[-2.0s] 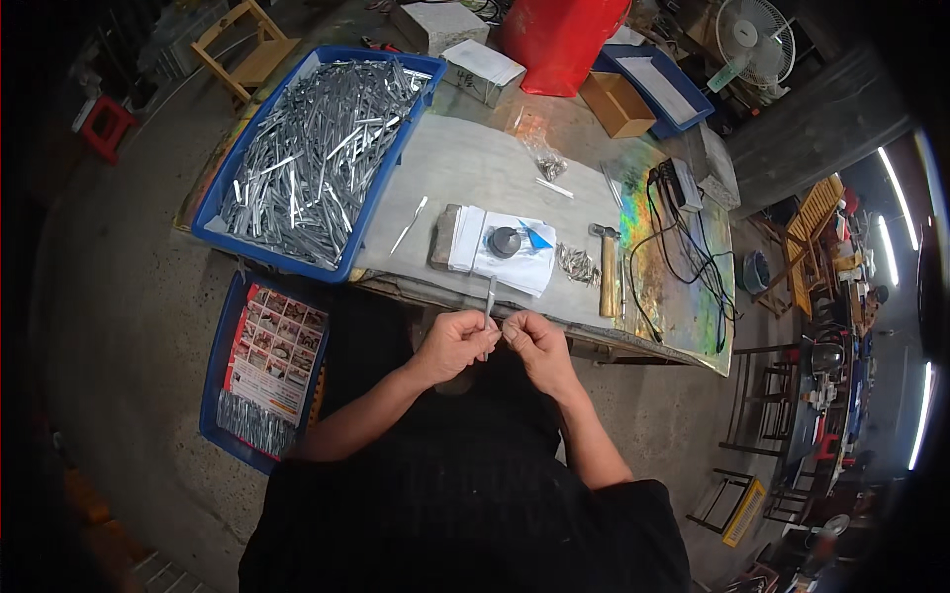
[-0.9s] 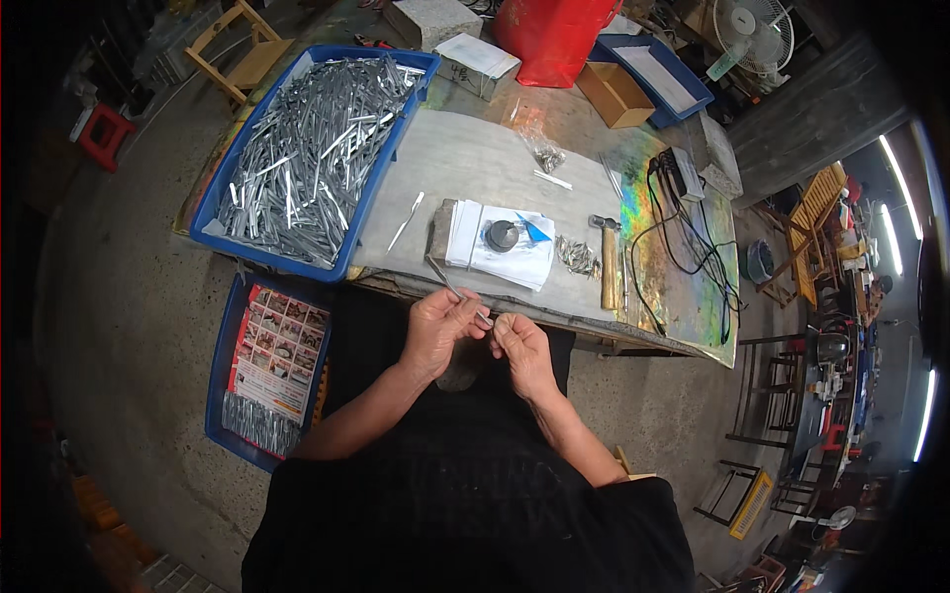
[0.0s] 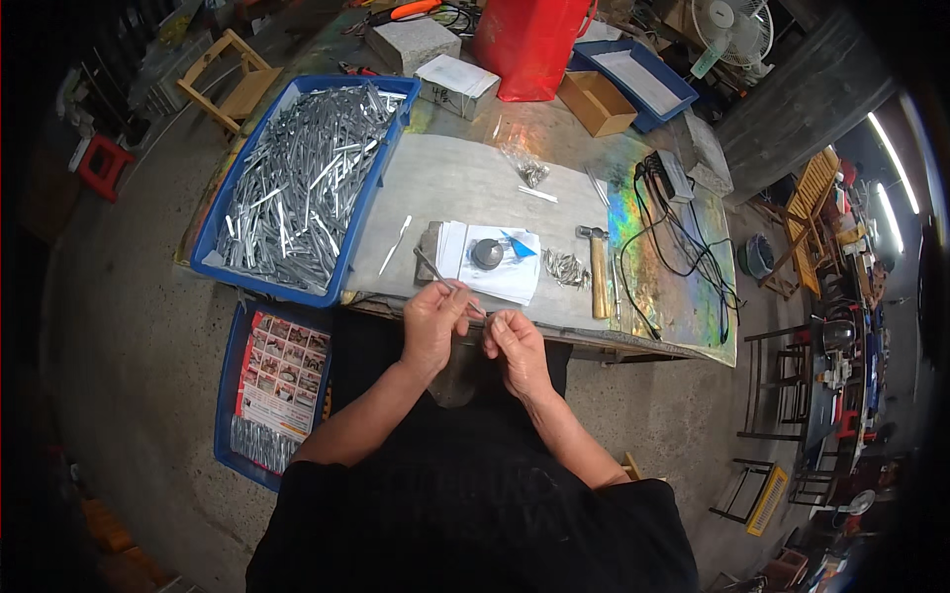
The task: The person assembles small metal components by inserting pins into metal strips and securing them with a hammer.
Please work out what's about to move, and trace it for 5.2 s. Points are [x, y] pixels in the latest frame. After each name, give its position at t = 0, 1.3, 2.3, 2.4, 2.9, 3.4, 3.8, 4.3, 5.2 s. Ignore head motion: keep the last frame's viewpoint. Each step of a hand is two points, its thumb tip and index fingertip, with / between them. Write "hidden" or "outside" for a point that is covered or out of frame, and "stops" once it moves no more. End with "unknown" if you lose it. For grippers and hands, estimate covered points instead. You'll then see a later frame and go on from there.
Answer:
wooden-handled hammer: [597, 268] [597, 263] [566, 246] [581, 230] [612, 211] [616, 206] [576, 242] [612, 258] [598, 265]
thin metal strip: [448, 286] [484, 235] [503, 243] [504, 243] [506, 243] [509, 243] [509, 239] [501, 238] [457, 218]
left hand: [465, 290]/[468, 294] [493, 242]/[491, 243] [502, 249]/[502, 243] [502, 250]/[502, 243] [501, 251]/[498, 249] [506, 251]/[498, 250] [508, 248]/[504, 242] [502, 249]/[496, 246] [475, 223]/[478, 231]
right hand: [496, 319]/[492, 326] [590, 292]/[606, 281] [586, 301]/[593, 248] [604, 295]/[610, 237] [634, 284]/[644, 223] [640, 280]/[648, 217] [602, 297]/[603, 247] [612, 280]/[621, 251] [600, 290]/[608, 280]

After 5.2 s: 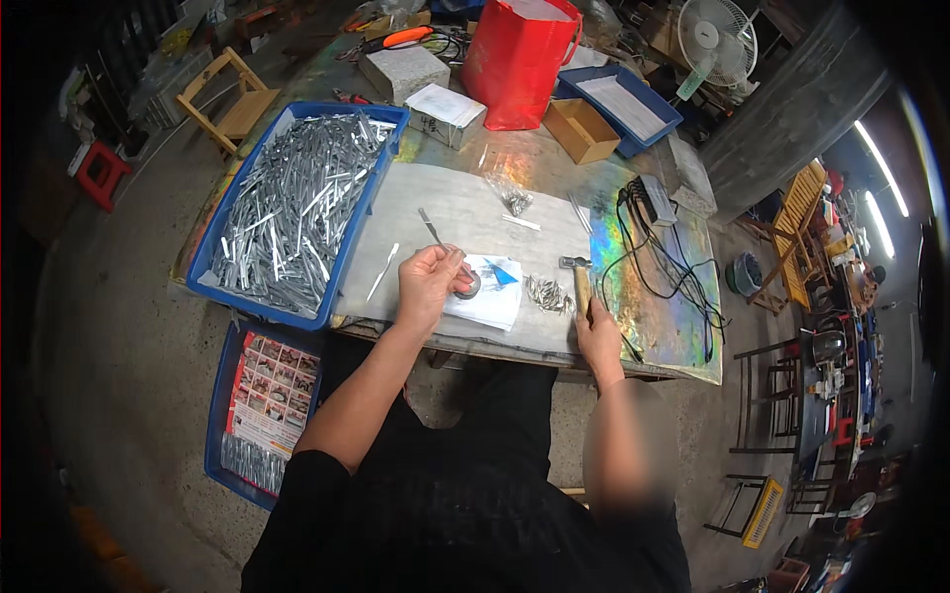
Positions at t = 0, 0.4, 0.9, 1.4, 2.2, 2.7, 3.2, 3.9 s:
thin metal strip: [442, 246] [423, 254] [388, 247] [391, 265] [383, 271] stops
thin metal strip: hidden hidden hidden hidden hidden [249, 243] [297, 238] [418, 324]
left hand: [460, 251]/[463, 260] [439, 256]/[444, 261] [400, 262]/[396, 267] [393, 279]/[387, 279] [237, 259]/[231, 250] [248, 253]/[251, 252] [298, 251]/[301, 248] [393, 283]/[391, 277]
right hand: [583, 315]/[591, 305] [595, 318]/[603, 306] [576, 330]/[577, 319] [562, 337]/[562, 324] [556, 333]/[555, 324] [554, 336]/[553, 326] [552, 342]/[550, 332] [454, 357]/[444, 345]

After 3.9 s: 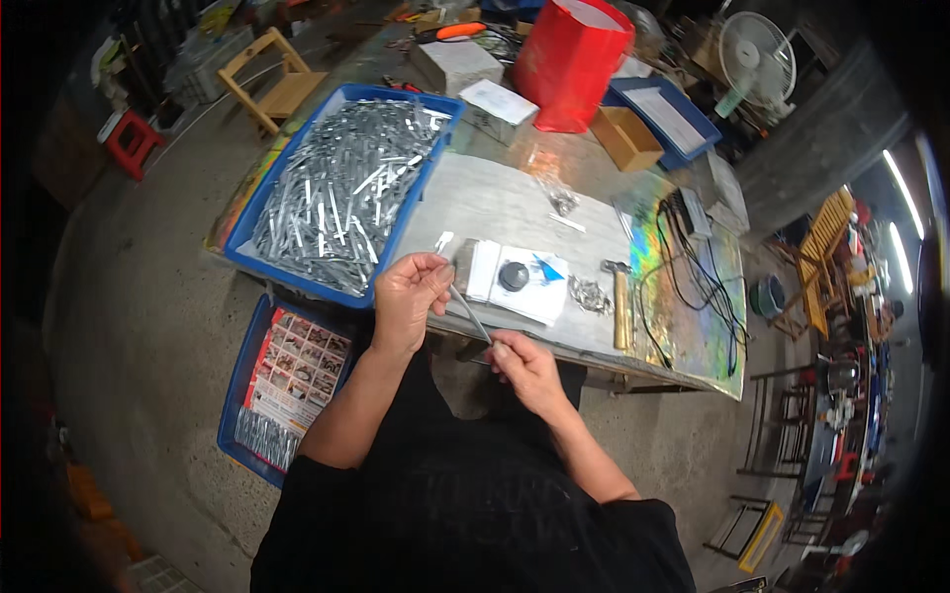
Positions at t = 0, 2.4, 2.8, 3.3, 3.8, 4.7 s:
thin metal strip: [468, 311] [490, 328] [496, 329] [499, 316] [497, 320] [479, 287]
left hand: [449, 268]/[447, 263] [501, 343]/[503, 339] [507, 345]/[510, 342] [512, 324]/[515, 324] [510, 329]/[513, 329] [495, 293]/[497, 297]
right hand: [499, 347]/[489, 336] [596, 323]/[596, 326] [591, 324]/[594, 322] [536, 352]/[544, 348] [525, 351]/[536, 347] [536, 343]/[536, 341]

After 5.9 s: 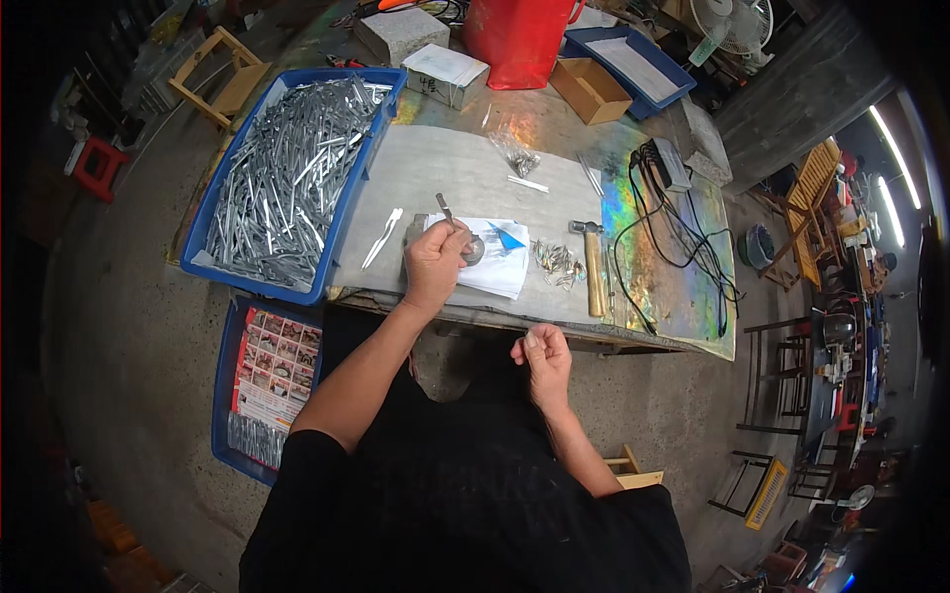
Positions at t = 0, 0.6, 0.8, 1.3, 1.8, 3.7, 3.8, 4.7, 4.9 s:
wooden-handled hammer: [592, 265] [593, 261] [596, 260] [557, 239] [536, 237] [603, 268] stops
thin metal strip: [453, 224] [481, 240] [484, 237] [487, 239] [491, 240] [443, 219] [442, 220] [388, 236] [389, 234]
left hand: [467, 231]/[468, 235] [479, 241]/[474, 243] [481, 242]/[474, 244] [483, 244]/[479, 243] [488, 242]/[481, 243] [462, 224]/[465, 233] [460, 225]/[462, 234] [393, 251]/[384, 253] [393, 251]/[385, 252]

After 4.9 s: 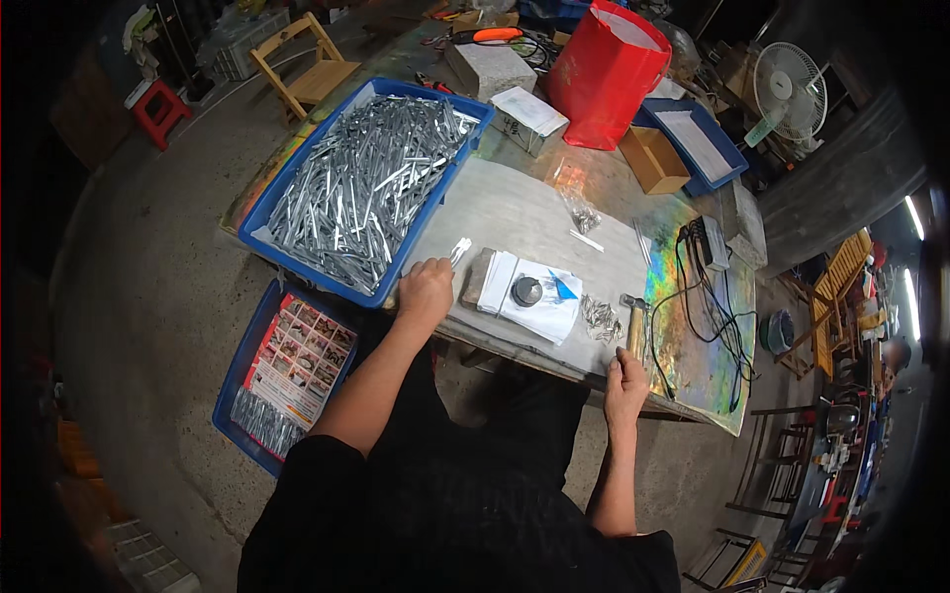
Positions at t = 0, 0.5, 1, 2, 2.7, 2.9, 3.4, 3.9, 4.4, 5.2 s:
thin metal strip: hidden hidden [359, 242] [504, 344] [506, 347] [507, 347] [507, 342] [508, 339] [506, 330] [506, 340]
left hand: [450, 275]/[443, 274] [416, 262]/[413, 264] [357, 250]/[355, 247] [510, 352]/[518, 347] [512, 355]/[514, 358] [514, 357]/[513, 361] [514, 354]/[516, 355] [519, 350]/[521, 349] [515, 335]/[518, 336] [518, 349]/[524, 341]
right hand: [618, 361]/[622, 349] [608, 361]/[610, 350] [602, 364]/[603, 353] [522, 369]/[511, 381] [594, 331]/[597, 333] [594, 332]/[597, 332] [597, 335]/[601, 334] [574, 351]/[577, 346] [537, 371]/[545, 362] [538, 362]/[548, 356]

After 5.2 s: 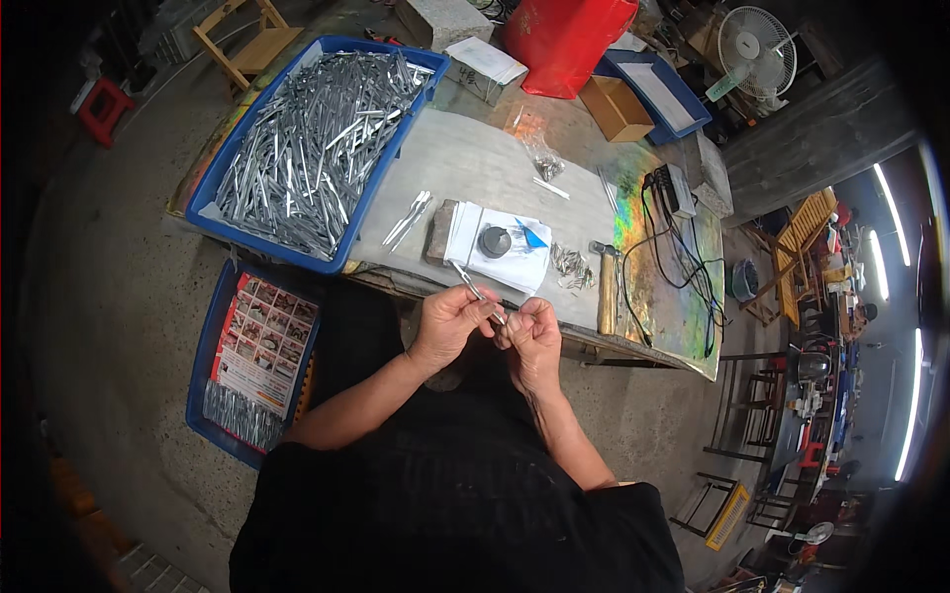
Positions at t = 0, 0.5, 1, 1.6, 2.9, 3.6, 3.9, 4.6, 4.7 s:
wooden-handled hammer: [607, 285] [607, 285] [607, 285] [607, 285] [612, 227] [745, 214] [690, 185] [628, 251] [622, 261]
thin metal strip: [478, 295] [463, 267] [480, 215] [481, 213] [513, 231] stops
left hand: [492, 303]/[497, 295] [478, 271]/[479, 277] [494, 225]/[494, 232] [494, 222]/[495, 230] [510, 236]/[506, 233] stops
right hand: [513, 316]/[524, 309] [517, 308]/[517, 300] [539, 324]/[538, 319] [572, 329]/[572, 324] [628, 287]/[641, 234] [704, 265]/[732, 208] [696, 259]/[716, 193] [631, 285]/[639, 249] [623, 288]/[632, 258]

